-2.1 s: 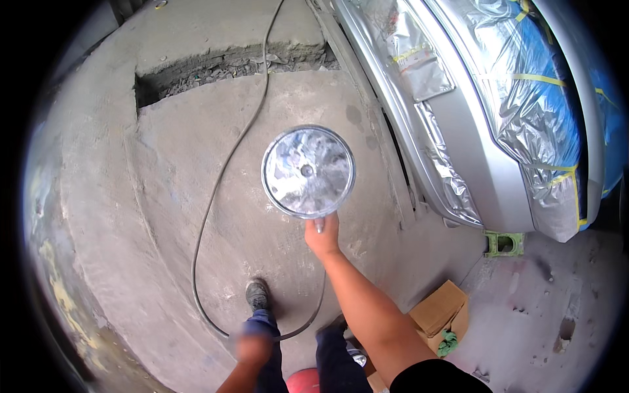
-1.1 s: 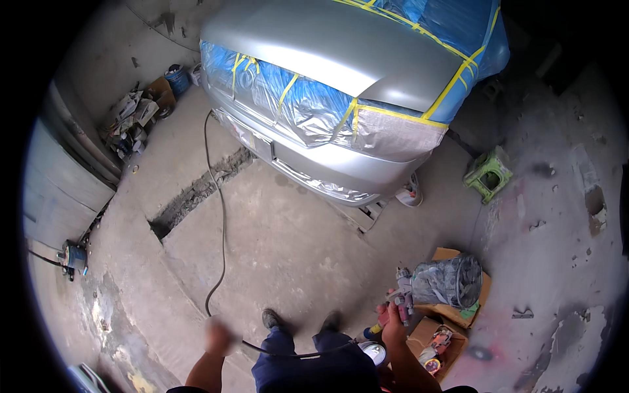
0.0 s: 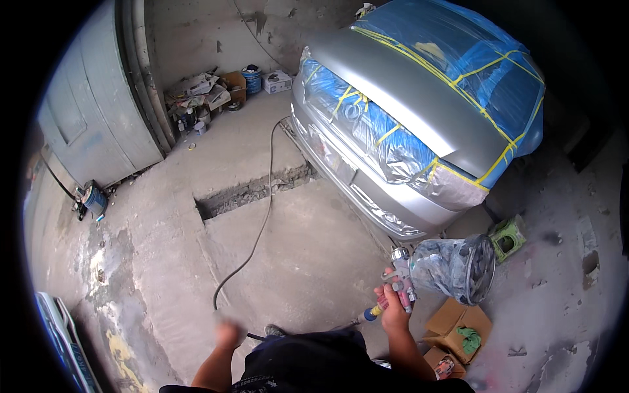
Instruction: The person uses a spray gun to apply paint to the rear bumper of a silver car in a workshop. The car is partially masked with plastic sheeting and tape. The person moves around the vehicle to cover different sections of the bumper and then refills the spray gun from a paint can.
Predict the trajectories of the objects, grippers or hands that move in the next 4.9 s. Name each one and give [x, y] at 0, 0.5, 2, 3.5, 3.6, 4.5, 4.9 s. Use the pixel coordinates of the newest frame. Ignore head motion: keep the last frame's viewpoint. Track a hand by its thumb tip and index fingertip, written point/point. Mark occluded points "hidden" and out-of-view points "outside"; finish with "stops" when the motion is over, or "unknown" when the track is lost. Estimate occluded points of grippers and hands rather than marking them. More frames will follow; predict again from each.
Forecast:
paint spray gun with cup: [434, 272] [350, 203] hidden [245, 58] [250, 57] [231, 31] [233, 28]
gray air hose: [218, 293] [159, 288] [156, 178] [196, 101] [204, 96] [246, 71] [257, 67]
left hand: [236, 328]/[234, 323] [180, 312]/[180, 312] [143, 183]/[143, 182] [192, 94]/[193, 93] [200, 87]/[202, 86] [257, 66]/[258, 67] [268, 63]/[269, 63]
right hand: [386, 287]/[392, 272] [299, 224]/[309, 208] [204, 94]/[206, 93] [236, 66]/[243, 68] [241, 64]/[248, 66] [230, 44]/[235, 45] [233, 37]/[235, 44]

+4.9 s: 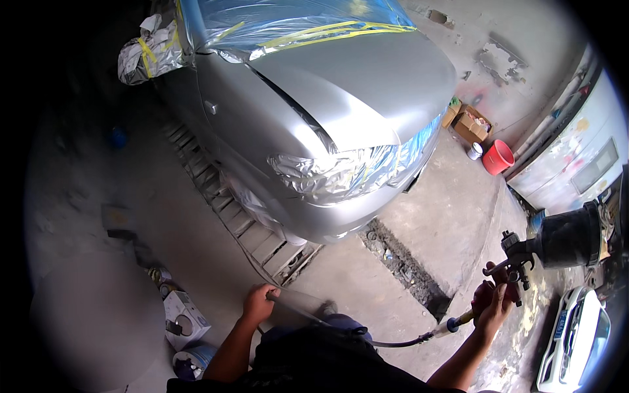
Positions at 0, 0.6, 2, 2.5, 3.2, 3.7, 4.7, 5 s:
paint spray gun with cup: [543, 248] [483, 273] [483, 205] [494, 222] [506, 216] [502, 144] [468, 198] [465, 246]
gray air hose: [305, 313] [278, 298] [281, 296] [283, 298] [285, 299] [280, 288] [253, 274] [250, 284]
left hand: [277, 293]/[275, 291] [267, 277]/[264, 275] [265, 278]/[261, 277] [266, 281]/[262, 280] [268, 282]/[264, 280] [261, 275]/[264, 273] [239, 265]/[242, 261] [237, 275]/[240, 272]
right hand: [503, 284]/[497, 267] [415, 319]/[424, 304] [439, 262]/[427, 258] [462, 261]/[452, 262] [477, 248]/[472, 253] [462, 209]/[463, 205] [411, 259]/[414, 261] [414, 295]/[419, 293]

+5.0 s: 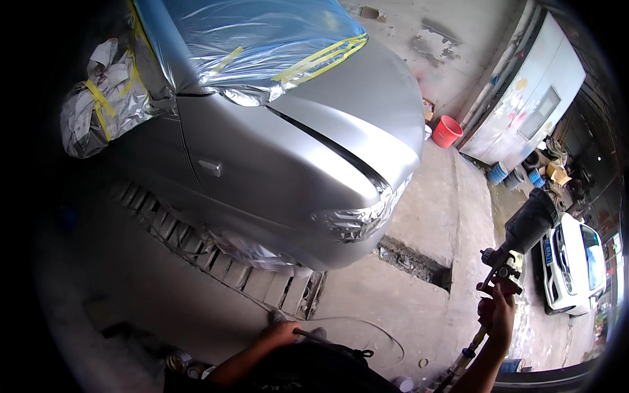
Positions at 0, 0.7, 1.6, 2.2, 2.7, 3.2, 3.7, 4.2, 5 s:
paint spray gun with cup: [515, 243] [467, 131] [495, 260] [495, 272] [210, 174] [309, 230] [228, 140] [252, 242] [266, 296]
gray air hose: [316, 338] [291, 337] [301, 345] [264, 336] [231, 332] [226, 330] [228, 331] [213, 328] [213, 330]
left hand: [300, 336]/[299, 331] [265, 330]/[265, 326] [278, 338]/[278, 333] [247, 331]/[248, 326] [208, 321]/[209, 316] [205, 320]/[205, 316] [207, 322]/[207, 317] [189, 317]/[190, 314] [186, 326]/[184, 325]
right hand: [499, 283]/[495, 280] [452, 222]/[436, 215] [470, 311]/[446, 306] [456, 315]/[455, 309] [180, 302]/[204, 273] [246, 317]/[274, 297] [205, 284]/[240, 274] [196, 297]/[219, 274] [218, 308]/[228, 296]

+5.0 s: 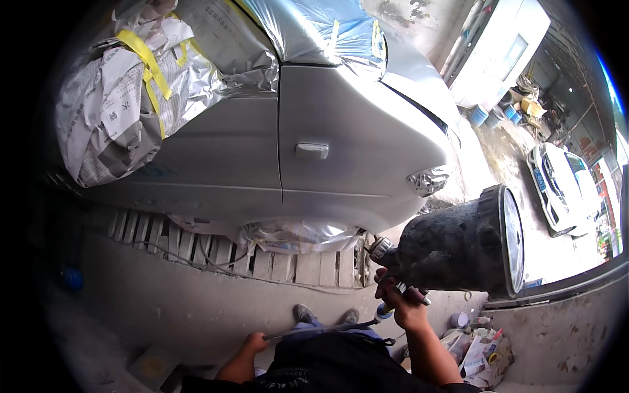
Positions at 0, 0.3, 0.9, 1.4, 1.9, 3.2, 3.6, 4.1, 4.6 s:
paint spray gun with cup: [437, 252] [488, 276] [506, 281] [473, 266] [496, 276] [453, 291] [374, 288] [402, 287] [406, 302]
gray air hose: [300, 332] [302, 332] [306, 332] [308, 333] [294, 330] [275, 334] [268, 339] [261, 347] [235, 339]
left hand: [271, 342]/[266, 341] [272, 342]/[266, 341] [271, 342]/[265, 338] [279, 348]/[270, 345] [256, 340]/[249, 338] [235, 340]/[229, 335] [230, 342]/[225, 338] [221, 351]/[217, 351] [198, 345]/[194, 340]
right hand: [388, 290]/[387, 274] [436, 293]/[438, 282] [473, 290]/[471, 285] [432, 290]/[429, 281] [464, 287]/[455, 284] [420, 297]/[415, 299] [344, 311]/[347, 306] [370, 300]/[367, 304] [372, 301]/[367, 306]

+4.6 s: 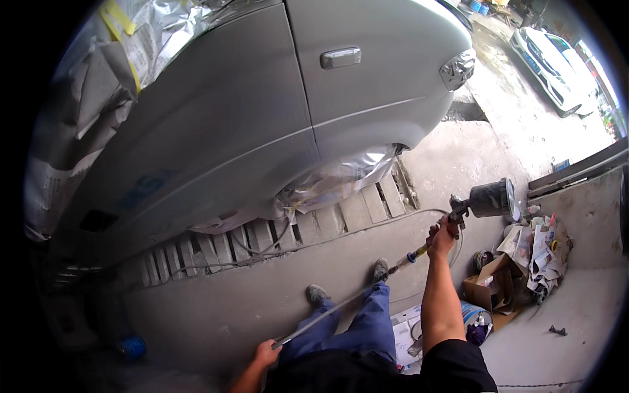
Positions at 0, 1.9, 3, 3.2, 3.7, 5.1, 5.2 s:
paint spray gun with cup: [478, 204] [322, 251] [474, 245] [463, 226] [461, 209] [487, 205] [474, 201]
gray air hose: [316, 320] [318, 336] [324, 326] [321, 315] [327, 309] [342, 290] [351, 293]
left hand: [283, 347]/[276, 343] [288, 343]/[285, 340] [287, 337]/[283, 333] [284, 332]/[280, 328] [291, 332]/[285, 330] [300, 304]/[291, 299] [314, 310]/[303, 303]
right hand: [444, 217]/[440, 223] [323, 284]/[324, 277] [418, 278]/[419, 260] [409, 271]/[407, 255] [414, 269]/[409, 257] [465, 222]/[460, 223] [457, 221]/[451, 222]

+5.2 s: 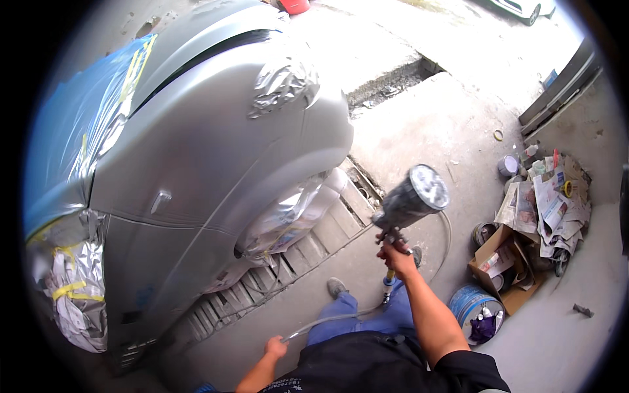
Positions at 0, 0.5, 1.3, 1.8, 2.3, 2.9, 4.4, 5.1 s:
paint spray gun with cup: [407, 206] [429, 188] [405, 180] [452, 171] [454, 181] [432, 79] [423, 78] [427, 104]
gray air hose: [322, 320] [358, 327] [348, 316] [373, 304] [396, 264] [418, 238] [481, 197] [486, 214]
left hand: [288, 342]/[281, 337] [327, 355]/[318, 355] [325, 345]/[318, 347] [346, 321]/[340, 320] [372, 272]/[365, 275] [392, 262]/[386, 269] [477, 224]/[474, 234] [479, 232]/[476, 242]
right hand: [385, 241]/[382, 241] [411, 215]/[409, 219] [388, 197]/[385, 203] [430, 193]/[429, 195] [453, 169]/[446, 167] [443, 107]/[445, 112] [444, 93]/[442, 93] [436, 120]/[434, 121]

